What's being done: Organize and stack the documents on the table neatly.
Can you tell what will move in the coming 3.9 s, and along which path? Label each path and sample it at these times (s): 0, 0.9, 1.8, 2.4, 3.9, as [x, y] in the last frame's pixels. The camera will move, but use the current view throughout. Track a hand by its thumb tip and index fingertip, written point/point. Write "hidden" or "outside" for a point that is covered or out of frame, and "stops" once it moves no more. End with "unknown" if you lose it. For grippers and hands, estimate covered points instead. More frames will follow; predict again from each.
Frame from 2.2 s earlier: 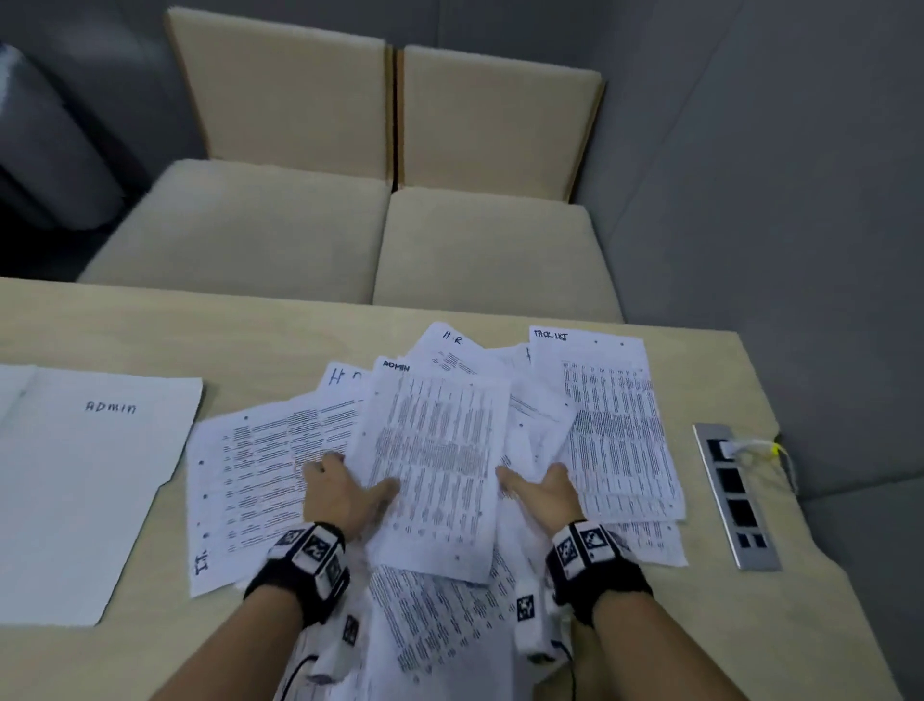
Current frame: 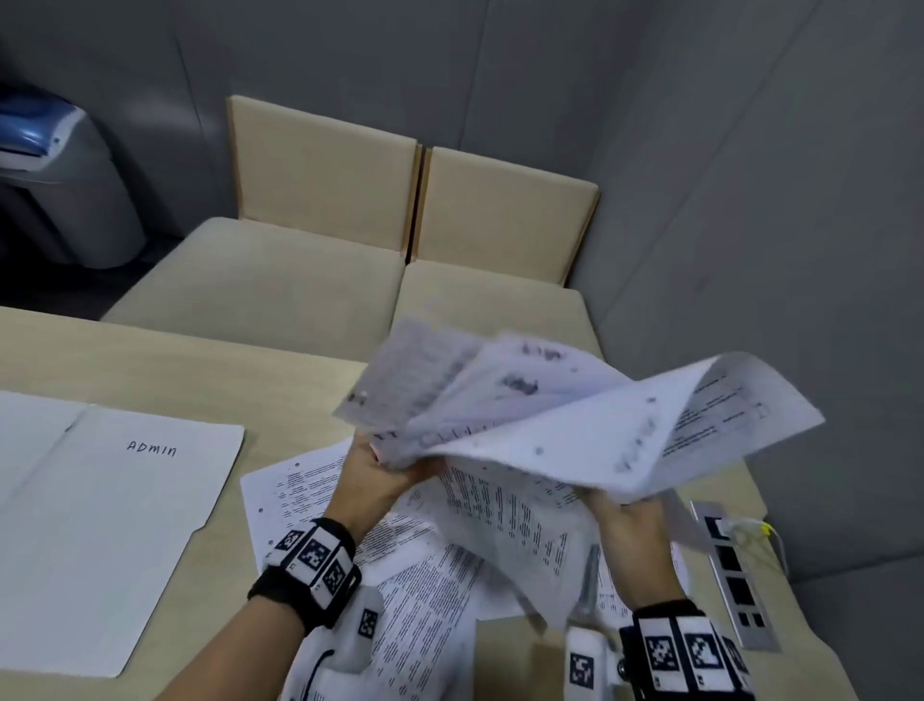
stack of printed documents: [541, 426] [518, 451] [479, 455] [480, 479] [506, 470]
left hand: [440, 473]/[426, 435] [439, 480]/[400, 420] [435, 474]/[425, 455] [435, 466]/[431, 460] [437, 419]/[428, 436]
right hand: [574, 476]/[574, 464] [544, 497]/[553, 486] [563, 479]/[557, 471] [591, 455]/[572, 442] [646, 418]/[596, 423]

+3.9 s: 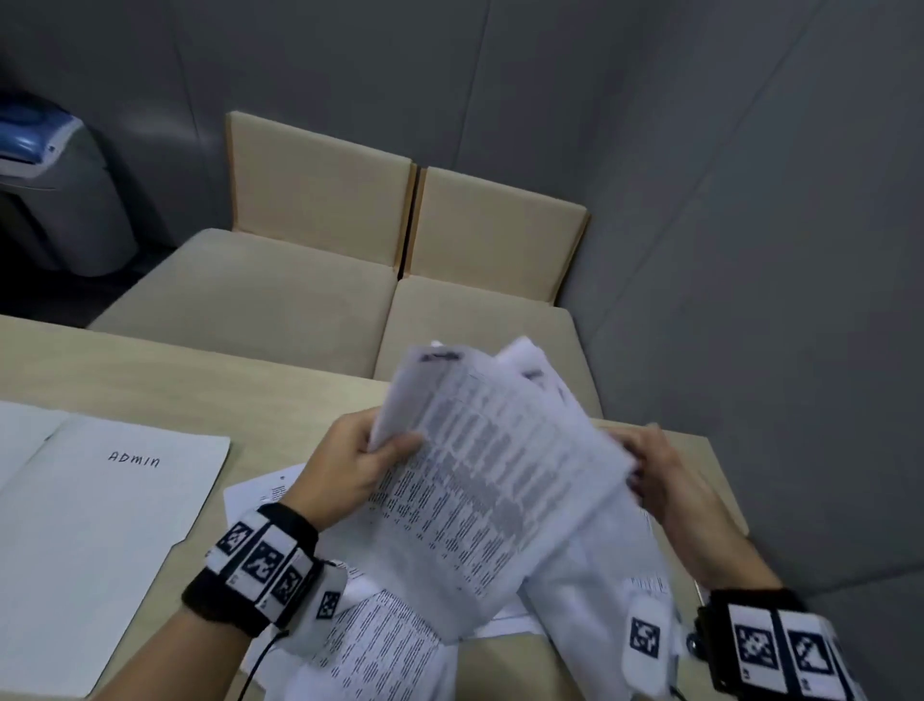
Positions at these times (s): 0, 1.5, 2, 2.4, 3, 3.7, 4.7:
stack of printed documents: [491, 484] [465, 451] [496, 428] [463, 521] [466, 443] [449, 619] [472, 520]
left hand: [425, 433]/[415, 450] [392, 410]/[382, 412] [363, 452]/[307, 483] [354, 459]/[349, 448] [334, 411]/[322, 404] [258, 536]/[236, 531] [328, 493]/[301, 482]
right hand: [626, 435]/[579, 440] [513, 462]/[504, 483] [535, 453]/[530, 459] [533, 496]/[521, 499] [529, 445]/[541, 413] [496, 542]/[485, 547] [523, 502]/[531, 482]

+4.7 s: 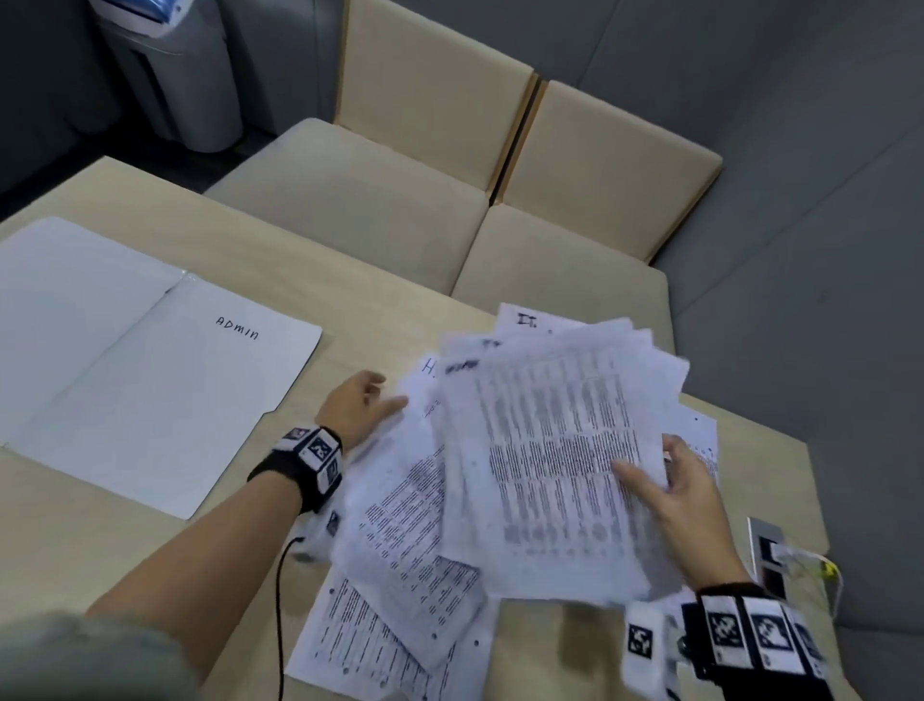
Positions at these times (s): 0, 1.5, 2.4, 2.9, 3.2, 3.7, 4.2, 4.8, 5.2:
stack of printed documents: [556, 463] [554, 390] [513, 400] [476, 471] [485, 475] [488, 474] [488, 476] [489, 475] [480, 467]
printed sheet labelled H.R.: [687, 557] [687, 557] [687, 557] [669, 527] [653, 546] [765, 525] [800, 515] [632, 517] [630, 500]
printed sheet labelled TASK LIST: [697, 441] [697, 441] [697, 441] [697, 441] [697, 441] [696, 447] [687, 480] [687, 480] [666, 398]
left hand: [409, 400]/[383, 384] [439, 426]/[460, 373] [463, 400]/[443, 371] [432, 446]/[421, 434] [442, 458]/[424, 442] [438, 462]/[426, 447] [439, 466]/[426, 446] [436, 462]/[427, 448] [430, 447]/[426, 439]
right hand: [618, 459]/[628, 441] [578, 445]/[589, 428] [543, 425]/[551, 412] [646, 520]/[691, 524] [674, 550]/[731, 569] [798, 522]/[809, 516] [823, 517]/[841, 525] [677, 523]/[728, 559] [682, 494]/[679, 475]

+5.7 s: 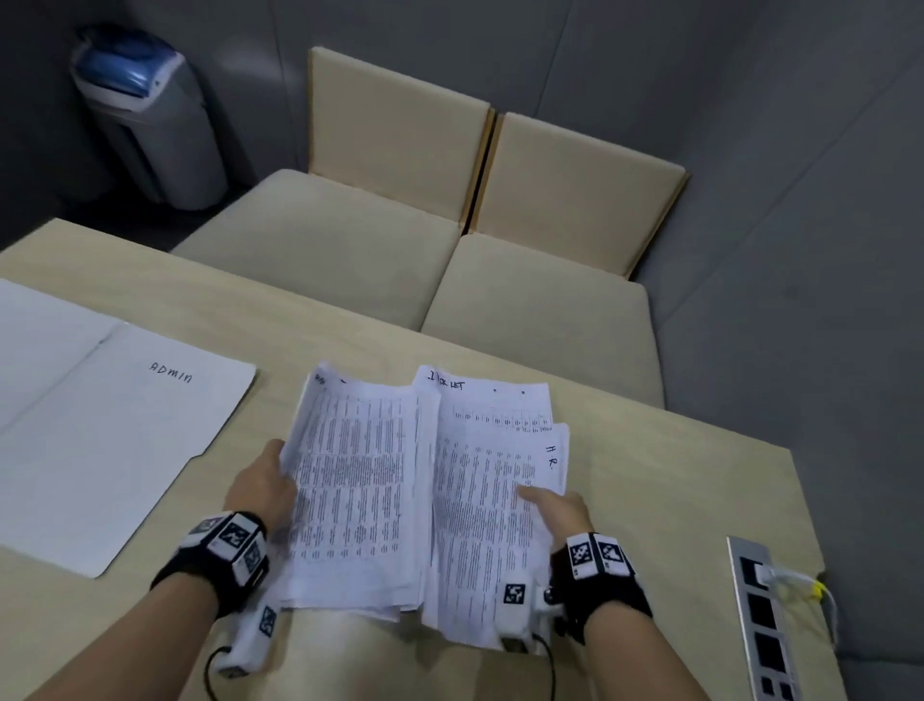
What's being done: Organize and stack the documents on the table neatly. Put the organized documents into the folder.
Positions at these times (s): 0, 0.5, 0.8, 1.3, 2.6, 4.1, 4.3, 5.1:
stack of printed documents: [358, 491] [350, 501] [339, 481] [337, 502] [355, 379] [360, 415] [349, 419] [351, 420]
printed sheet labelled H.R.: [494, 528] [480, 551] [514, 445] [360, 540] hidden hidden hidden hidden
printed sheet labelled TASK LIST: [491, 408] [475, 421] [464, 276] [332, 403] hidden hidden hidden hidden
left hand: [281, 477]/[285, 465] [287, 485]/[294, 455] [278, 488]/[284, 451] [275, 422]/[292, 434] [319, 358]/[285, 324] [267, 347]/[257, 344] [253, 306]/[264, 333] [251, 321]/[254, 329]
right hand: [517, 490]/[541, 495] [469, 525]/[472, 513] [544, 416]/[547, 423] [402, 499]/[417, 489] [391, 405]/[411, 372] [435, 454]/[472, 423] [439, 448]/[472, 400] [415, 476]/[425, 456]

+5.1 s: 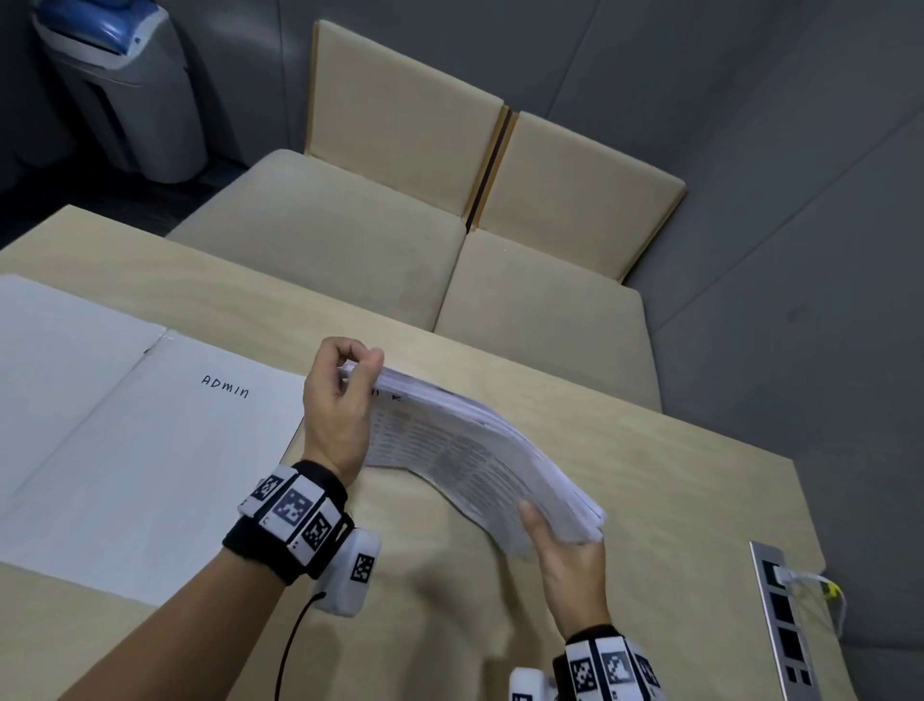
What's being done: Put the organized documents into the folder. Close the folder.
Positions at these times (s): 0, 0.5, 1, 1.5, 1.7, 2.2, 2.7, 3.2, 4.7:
stack of printed documents: [469, 455] [452, 452] [467, 458] [463, 494] [494, 471] [414, 499] [231, 519] [176, 463] hidden
white folder labelled ADMIN: [115, 437] [115, 437] [115, 437] [115, 437] [115, 437] [115, 437] [115, 437] [133, 426] [302, 493]
left hand: [374, 356]/[373, 362] [408, 398]/[377, 367] [407, 432]/[379, 384] [395, 420]/[382, 405] [390, 425]/[367, 422] [348, 497]/[341, 449] [65, 483]/[53, 498] outside [143, 501]/[163, 442]
right hand: [522, 507]/[532, 487] [549, 484]/[546, 450] [533, 514]/[561, 468] [541, 518]/[543, 494] [568, 506]/[572, 487] [523, 573]/[516, 548] [327, 524]/[307, 526] [217, 498]/[234, 489] [298, 500]/[266, 546]

